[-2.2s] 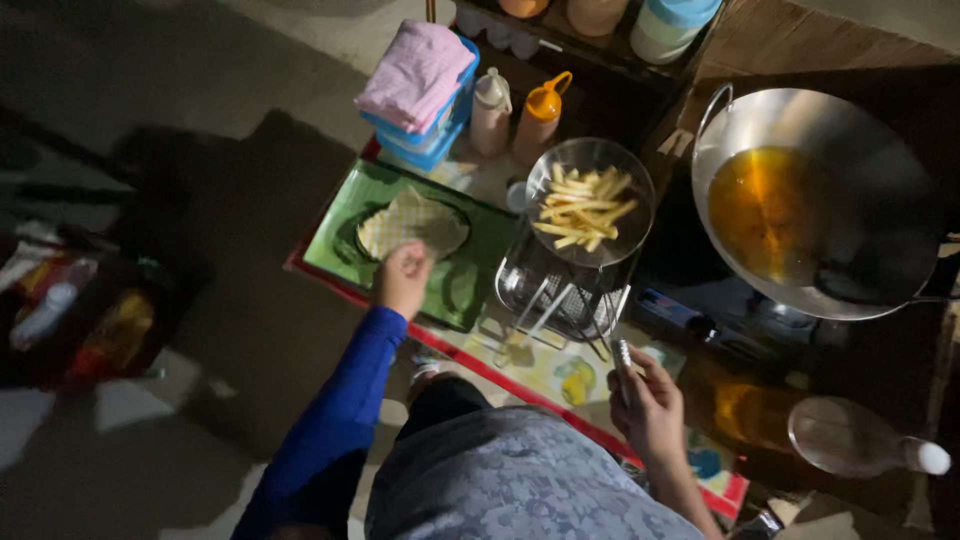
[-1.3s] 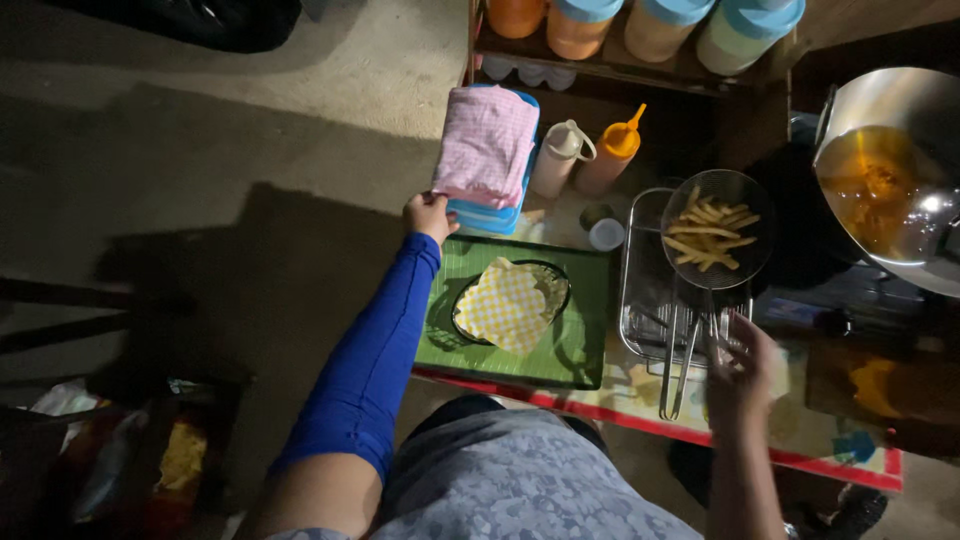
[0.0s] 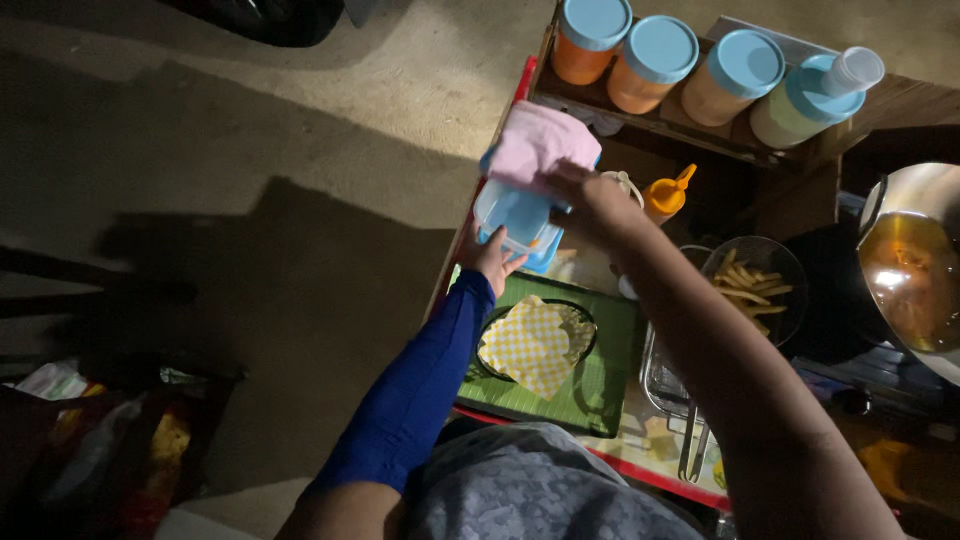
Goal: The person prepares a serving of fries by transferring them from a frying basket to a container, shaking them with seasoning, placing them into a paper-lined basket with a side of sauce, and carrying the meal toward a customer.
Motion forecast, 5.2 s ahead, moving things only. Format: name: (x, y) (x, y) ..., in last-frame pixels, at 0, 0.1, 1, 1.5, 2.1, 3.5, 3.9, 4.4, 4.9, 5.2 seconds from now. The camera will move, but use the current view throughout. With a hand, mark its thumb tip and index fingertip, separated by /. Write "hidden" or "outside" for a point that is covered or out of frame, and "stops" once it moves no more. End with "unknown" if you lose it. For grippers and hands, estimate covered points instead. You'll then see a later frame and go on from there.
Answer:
clear plastic container: (518, 213) (528, 201) (419, 196) (485, 220) (814, 453) outside outside outside outside outside
blue rectangular lid: (533, 168) (545, 143) (586, 263) (574, 329) (565, 335) stops
pink cloth: (543, 147) (560, 126) (663, 288) (630, 371) (567, 287) stops
left hand: (506, 232)/(482, 219) (508, 235)/(485, 217) (393, 267)/(383, 240) (433, 291)/(425, 256) (694, 494)/(718, 441) outside/(803, 485) outside/(802, 489) outside/(802, 503) outside/(774, 493) outside/(759, 488)
right hand: (557, 217)/(538, 177) (573, 195)/(564, 158) (669, 309)/(642, 314) (634, 364)/(613, 356) outside/(765, 491) outside outside outside outside outside

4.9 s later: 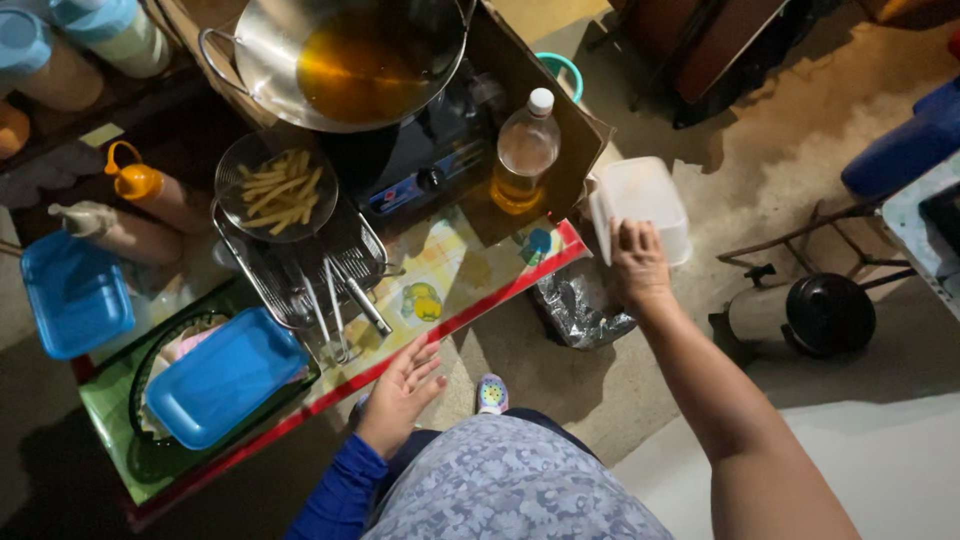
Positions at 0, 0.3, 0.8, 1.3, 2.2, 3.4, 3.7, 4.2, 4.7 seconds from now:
clear plastic container: (641, 210) (616, 230) (630, 202) (667, 208) (379, 305) outside (2, 471) (44, 421) (74, 403)
round mesh strainer: (276, 186) (276, 186) (276, 186) (276, 186) (276, 186) (333, 189) (321, 200) (203, 226) (122, 288)
french fries: (281, 192) (281, 192) (281, 192) (281, 192) (281, 192) (335, 196) (325, 207) (222, 226) (200, 349)
left hand: (439, 381)/(425, 337) (429, 388)/(415, 343) (427, 384)/(412, 338) (431, 384)/(416, 341) (404, 379)/(388, 300) (182, 457)/(182, 427) (194, 442)/(192, 413) (209, 403)/(208, 375) (210, 392)/(229, 364)
right hand: (610, 262)/(617, 217) (599, 269)/(590, 226) (588, 254)/(589, 214) (647, 239)/(686, 208) (538, 308)/(501, 287) (419, 316)/(437, 302) (411, 306)/(428, 320) (393, 366)/(405, 343) (361, 404)/(353, 375)

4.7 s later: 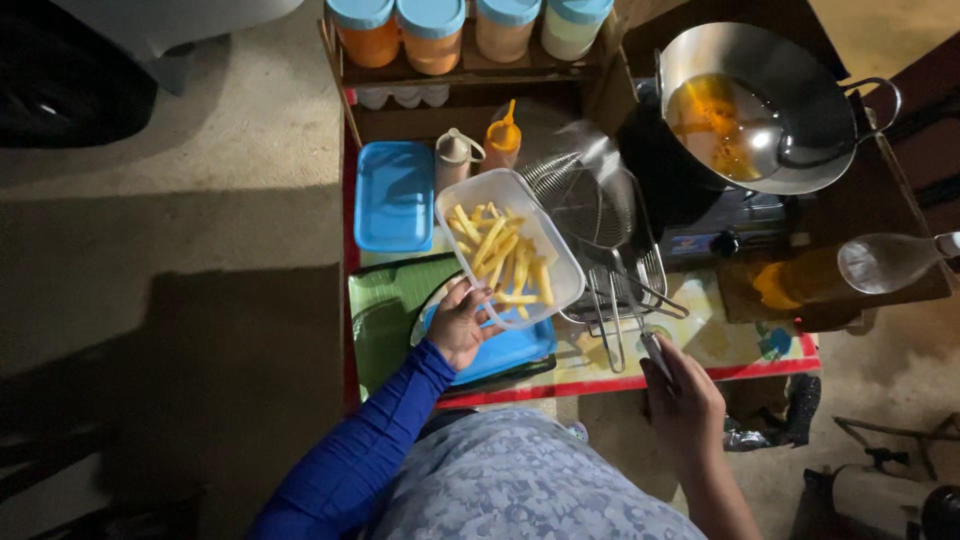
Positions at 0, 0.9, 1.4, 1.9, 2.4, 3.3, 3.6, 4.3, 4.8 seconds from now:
clear plastic container: (509, 249) (355, 244) (394, 207) (368, 221) stops
round mesh strainer: (579, 183) (614, 208) (596, 239) stops
french fries: (501, 255) (372, 252) (401, 215) (370, 214) stops
jar of orange seasoning: (430, 44) (430, 44) (430, 44) (430, 44) (436, 109) (367, 238) (358, 278) (399, 258) (397, 259)
round light blue jar lid: (430, 12) (430, 12) (430, 12) (430, 12) (423, 73) (358, 210) (346, 272) (404, 219) (380, 217)
left hand: (479, 293)/(485, 278) (361, 287)/(376, 275) (369, 239)/(374, 235) (371, 370)/(369, 361) (345, 477)/(357, 466) (345, 238)/(383, 210) (333, 248)/(390, 235) (343, 248)/(391, 234) (341, 255)/(369, 232)
right hand: (649, 365)/(659, 339) (645, 343)/(652, 339) (663, 331)/(686, 311) (469, 94)/(479, 40) (381, 101)/(400, 18) (340, 243)/(333, 174) (388, 326)/(324, 285) (411, 269)/(408, 247) (430, 255)/(430, 244)

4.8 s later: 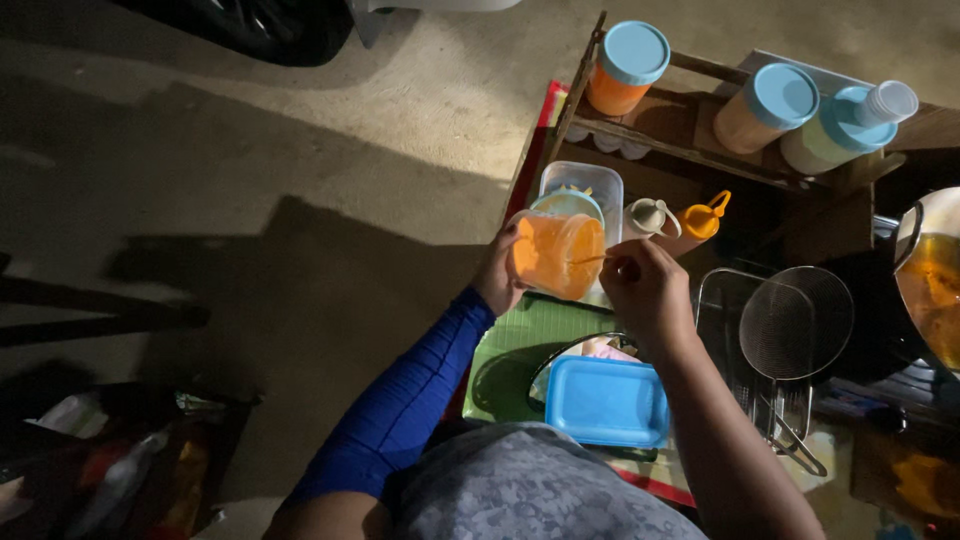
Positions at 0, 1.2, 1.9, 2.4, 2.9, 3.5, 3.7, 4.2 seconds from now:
jar of orange seasoning: (558, 253) (551, 232) (471, 232) (471, 235) (482, 233) (498, 236) (522, 239) (550, 264)
round light blue jar lid: (566, 208) (553, 189) (469, 194) (471, 197) (485, 196) (501, 200) (531, 202) (612, 264)
small plastic spoon: (590, 260) (587, 253) (610, 232) (609, 211) (614, 261) (609, 232) (572, 239) (580, 269)
left hand: (511, 228)/(540, 218) (511, 215)/(531, 198) (425, 225)/(451, 209) (422, 229)/(452, 214) (434, 227)/(461, 213) (455, 223)/(485, 212) (474, 220)/(515, 216) (513, 241)/(577, 251)
right hand: (608, 264)/(613, 254) (618, 255)/(611, 259) (640, 238)/(639, 242) (637, 219)/(640, 227) (647, 268)/(646, 268) (658, 246)/(655, 247) (612, 248)/(609, 252) (622, 292)/(618, 212)

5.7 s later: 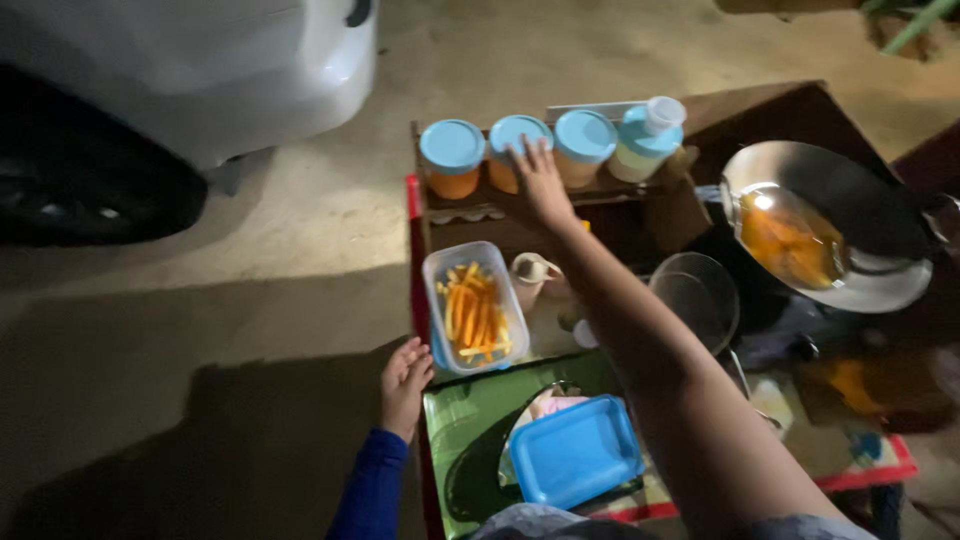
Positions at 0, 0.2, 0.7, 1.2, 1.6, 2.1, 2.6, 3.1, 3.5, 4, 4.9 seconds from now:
clear plastic container: (474, 306) (467, 309) (470, 320) (610, 408) (773, 414) (933, 480) outside outside outside (953, 505) outside
blue rectangular lid: (576, 451) (576, 451) (576, 451) (576, 451) (576, 451) (640, 377) (637, 367) (618, 373) (528, 294) (566, 319) (566, 319)
pink cloth: (555, 402) (555, 402) (555, 402) (555, 402) (555, 402) (555, 402) (555, 402) (555, 402) (555, 402) (724, 429) (734, 448)
french fries: (474, 314) (468, 315) (470, 329) (598, 412) (748, 423) (908, 477) (940, 486) (932, 499) (930, 492) (921, 496) outside
jar of orange seasoning: (511, 165) (601, 146) stops
round light blue jar lid: (519, 137) (519, 108) stops
left hand: (424, 359)/(419, 340) (426, 349)/(422, 338) (450, 345)/(448, 347) (498, 413)/(503, 404) (544, 371)/(547, 357) (554, 369)/(534, 360) (558, 366)/(542, 374) (521, 379)/(522, 388) (477, 319)/(482, 332) (624, 371)/(618, 362) (614, 398)/(605, 382)
right hand: (526, 177)/(509, 142) (487, 269)/(494, 227) (539, 402)/(540, 371) (655, 386)/(636, 361) (823, 430)/(795, 404) outside outside outside outside outside outside

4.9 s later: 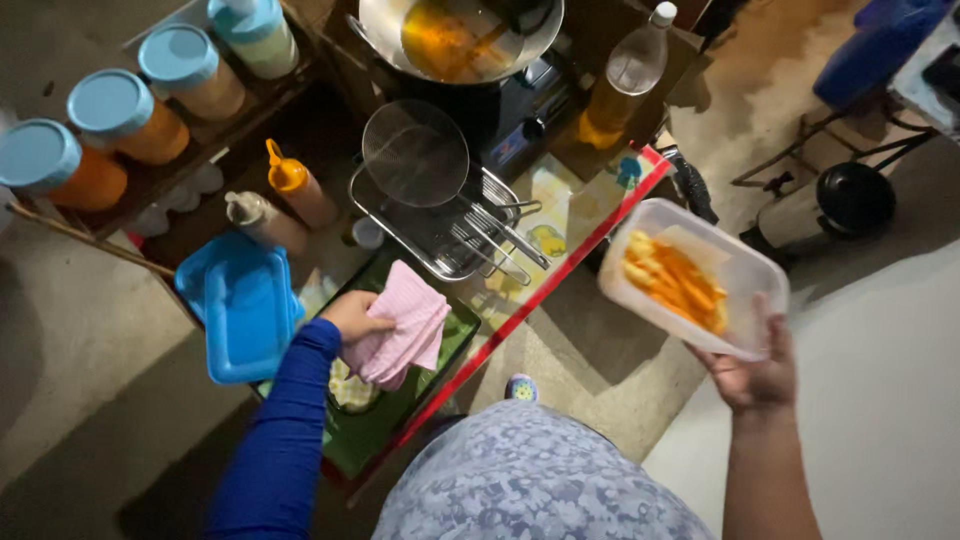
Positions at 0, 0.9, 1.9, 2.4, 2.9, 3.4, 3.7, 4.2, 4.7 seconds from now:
clear plastic container: (693, 279) (789, 302) (612, 239) (543, 234) (573, 226) (493, 265) (484, 264) (462, 266) (416, 290)
pink cloth: (399, 326) (606, 208) hidden hidden (520, 219) stops
french fries: (675, 280) (766, 303) (593, 237) (512, 246) (559, 234) (501, 267) (500, 264) (458, 268) (403, 300)
left hand: (396, 328)/(391, 318) (599, 200)/(580, 158) (528, 286)/(509, 235) (481, 280)/(464, 232) (476, 291)/(467, 254) (430, 299)/(435, 267) (423, 314)/(426, 283) (399, 318)/(394, 285) (364, 332)/(364, 312)
right hand: (783, 316)/(757, 290) (878, 342)/(839, 309) (699, 243)/(675, 213) (628, 242)/(619, 214) (653, 224)/(626, 198) (583, 250)/(572, 226) (574, 246)/(554, 232) (538, 244)/(524, 227) (478, 258)/(474, 251)

